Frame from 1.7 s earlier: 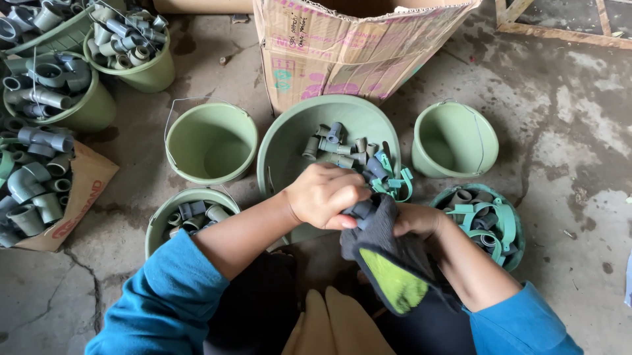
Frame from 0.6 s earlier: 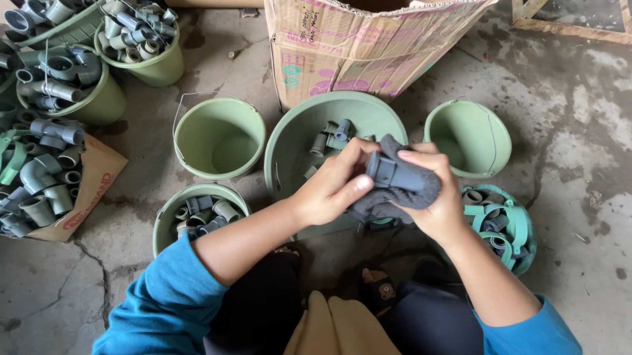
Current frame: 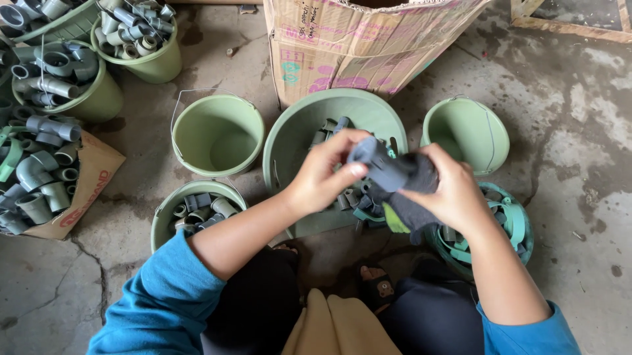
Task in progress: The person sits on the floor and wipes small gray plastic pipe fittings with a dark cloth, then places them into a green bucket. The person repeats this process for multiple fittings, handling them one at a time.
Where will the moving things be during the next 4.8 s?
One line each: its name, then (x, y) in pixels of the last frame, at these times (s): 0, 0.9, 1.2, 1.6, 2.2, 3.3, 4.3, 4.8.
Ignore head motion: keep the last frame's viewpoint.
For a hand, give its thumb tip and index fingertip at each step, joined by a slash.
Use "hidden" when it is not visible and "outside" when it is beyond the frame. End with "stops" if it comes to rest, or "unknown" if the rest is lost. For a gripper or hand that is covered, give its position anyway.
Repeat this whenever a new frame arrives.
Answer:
dark gray and lime glove cloth: (415, 192) (444, 144) (413, 157) (424, 183) (413, 181) (408, 175) (415, 186) (415, 190)
gray plastic pipe fitting: (377, 165) (362, 170) (372, 161) (352, 147) (388, 183) (381, 184) (387, 180) (381, 184)
left hand: (369, 165)/(377, 138) (354, 158)/(366, 153) (364, 145)/(385, 159) (339, 126)/(373, 143) (392, 196)/(389, 173) (386, 190)/(384, 165) (391, 189)/(389, 167) (387, 200)/(385, 184)
right hand: (400, 190)/(411, 153) (444, 143)/(480, 113) (390, 167)/(401, 147) (422, 194)/(412, 173) (402, 158)/(411, 154) (387, 172)/(401, 146) (408, 168)/(422, 160) (399, 189)/(399, 182)

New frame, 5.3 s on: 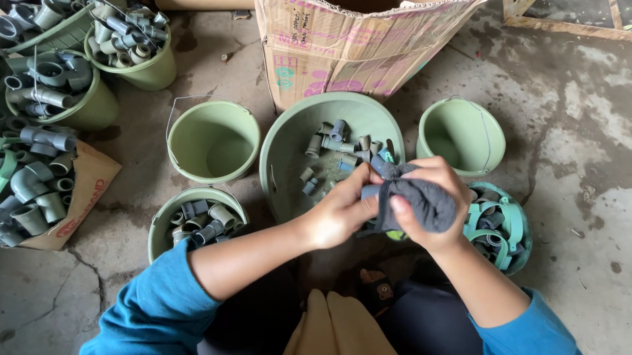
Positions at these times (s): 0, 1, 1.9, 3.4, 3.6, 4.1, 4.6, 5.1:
dark gray and lime glove cloth: (415, 202) (430, 172) (415, 195) (404, 202) (386, 187) (387, 241) (380, 190) (364, 187)
gray plastic pipe fitting: (371, 193) (360, 161) (379, 185) (365, 189) (365, 203) (355, 195) (355, 159) (255, 150)
left hand: (384, 197)/(380, 191) (354, 180)/(346, 150) (378, 198)/(381, 176) (374, 202)/(383, 172) (369, 193)/(359, 176) (364, 213)/(355, 184) (355, 179)/(359, 139) (251, 163)/(243, 135)
right hand: (390, 201)/(406, 181) (456, 164)/(440, 138) (402, 185)/(414, 182) (386, 196)/(397, 185) (371, 207)/(378, 201) (373, 202)/(372, 192) (400, 144)/(378, 146) (361, 148)/(346, 158)

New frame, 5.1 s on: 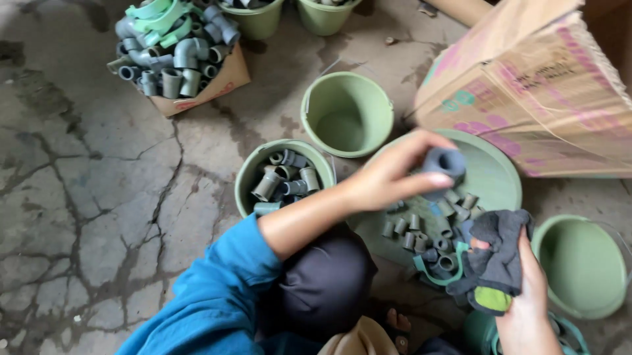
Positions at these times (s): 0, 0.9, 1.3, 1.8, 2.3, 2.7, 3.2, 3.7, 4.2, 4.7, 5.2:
dark gray and lime glove cloth: (494, 258) (314, 183) (322, 184) (415, 204) (503, 273) (490, 256) (531, 249) (551, 277) (478, 263) (476, 270) (504, 256)
gray plastic pipe fitting: (443, 168) (281, 179) (292, 175) (304, 171) stops
gray plastic pipe fitting: (456, 172) (456, 172) (456, 172) (456, 172) (456, 172) (456, 172) (456, 172) (456, 172) (456, 172) (451, 165) (532, 215)
left hand: (446, 182)/(452, 151) (287, 175)/(281, 172) (298, 169)/(286, 160) (404, 176)/(409, 171) (519, 258)/(494, 245) (495, 244)/(484, 231) (575, 223)/(527, 229) (425, 188)/(423, 179) (448, 186)/(448, 172) (446, 175)/(448, 168) (526, 239)/(516, 193)
right hand: (521, 224)/(492, 220) (307, 191)/(311, 166) (315, 188)/(327, 162) (426, 210)/(427, 179) (492, 275)/(531, 250) (507, 253)/(506, 252) (495, 253)/(521, 225) (569, 271)/(548, 254) (481, 269)/(481, 264) (482, 285)/(480, 273) (508, 271)/(507, 258)

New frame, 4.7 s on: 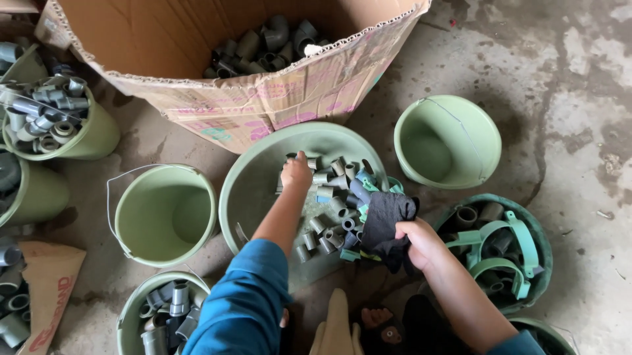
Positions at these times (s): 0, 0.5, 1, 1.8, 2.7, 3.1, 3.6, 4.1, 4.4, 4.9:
dark gray and lime glove cloth: (387, 227) (364, 233) (337, 319) (369, 287) (326, 331) outside (375, 345) (363, 307) (364, 299) (318, 354)
gray plastic pipe fitting: (297, 161) (310, 225) outside outside (295, 331) outside outside outside (326, 303) (308, 335)
left hand: (305, 169)/(301, 161) (324, 250)/(302, 197) outside/(277, 353) outside/(312, 353) (287, 305)/(300, 296) outside/(305, 333) outside outside/(287, 319) outside/(297, 306) (274, 324)/(285, 300)
right hand: (399, 238)/(395, 223) (373, 247)/(370, 228) (376, 282)/(319, 259) (363, 255)/(362, 247) (310, 346)/(319, 310) (358, 290)/(306, 313) (369, 272)/(345, 274) (387, 325)/(343, 237) (341, 280)/(350, 255) outside/(307, 300)

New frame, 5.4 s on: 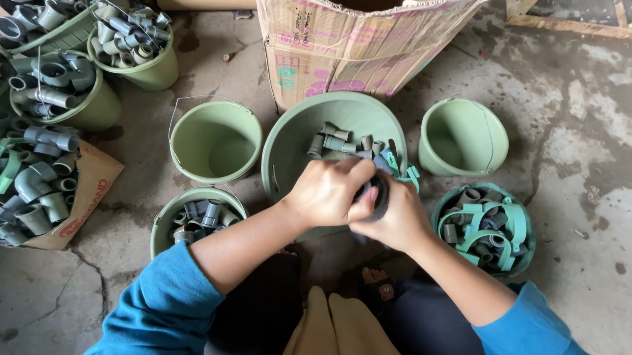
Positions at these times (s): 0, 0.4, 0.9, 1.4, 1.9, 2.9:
dark gray and lime glove cloth: (376, 199) (413, 283) (381, 176) (391, 190) (429, 196) (427, 228)
gray plastic pipe fitting: (361, 192) (387, 263) (377, 211) (370, 174) (357, 147) (382, 180)
left hand: (377, 193)/(367, 180) (374, 264)/(391, 236) (359, 156)/(361, 180) (357, 146)/(372, 166) (341, 146)/(346, 128) (375, 187)/(389, 160)
right hand: (351, 214)/(367, 192) (409, 279)/(374, 270) (380, 164)/(373, 165) (358, 207)/(383, 160) (415, 190)/(427, 161) (403, 211)/(390, 190)

